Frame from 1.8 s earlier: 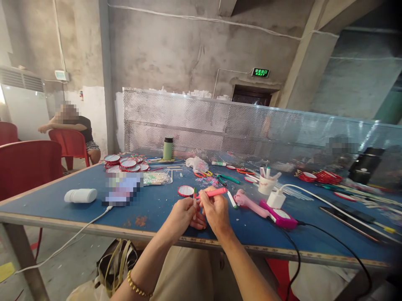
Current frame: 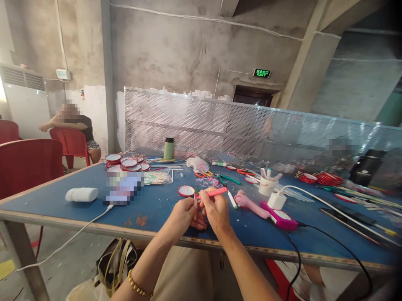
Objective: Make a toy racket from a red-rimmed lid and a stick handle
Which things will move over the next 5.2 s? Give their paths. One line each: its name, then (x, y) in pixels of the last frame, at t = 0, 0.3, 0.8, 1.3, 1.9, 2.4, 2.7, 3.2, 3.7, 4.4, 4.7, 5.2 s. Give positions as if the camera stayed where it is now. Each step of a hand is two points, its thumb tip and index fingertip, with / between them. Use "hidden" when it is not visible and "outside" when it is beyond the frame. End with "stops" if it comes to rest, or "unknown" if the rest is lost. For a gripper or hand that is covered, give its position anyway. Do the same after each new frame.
pink marker: (214, 192) (214, 193) (214, 193) (214, 193) (215, 192) (215, 192) (216, 192) (230, 194) (226, 194) (221, 200) stops
white marker: (232, 199) (232, 199) (232, 199) (232, 199) (232, 199) (232, 199) (232, 199) (232, 199) (232, 199) (234, 203) (231, 198) (227, 189)
right hand: (201, 190)/(202, 200) (202, 190)/(202, 200) (201, 190)/(201, 200) (202, 189)/(202, 198) (202, 188)/(202, 197) (203, 187)/(202, 197) (205, 187)/(204, 196) (218, 185)/(215, 184) (228, 190)/(219, 189) (228, 190)/(228, 191) (225, 193)/(222, 191) (224, 184)/(226, 188)

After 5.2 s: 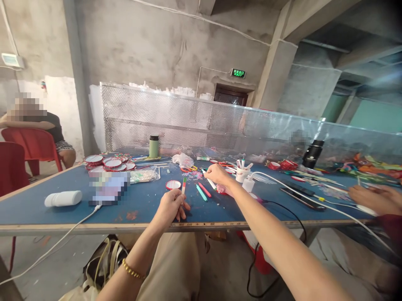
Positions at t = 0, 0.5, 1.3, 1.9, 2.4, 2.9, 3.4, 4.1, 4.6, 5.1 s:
white marker: (209, 179) (206, 183) hidden hidden (204, 186) hidden hidden hidden hidden hidden
teal marker: (202, 192) (202, 192) (202, 192) (198, 185) (220, 178) (209, 178) (204, 189) stops
right hand: (207, 175)/(209, 179) (203, 178)/(205, 182) (198, 181)/(202, 183) (199, 186)/(198, 180) (219, 180)/(219, 172) (204, 174)/(199, 175) (195, 185)/(193, 187) (193, 184)/(191, 188) stops

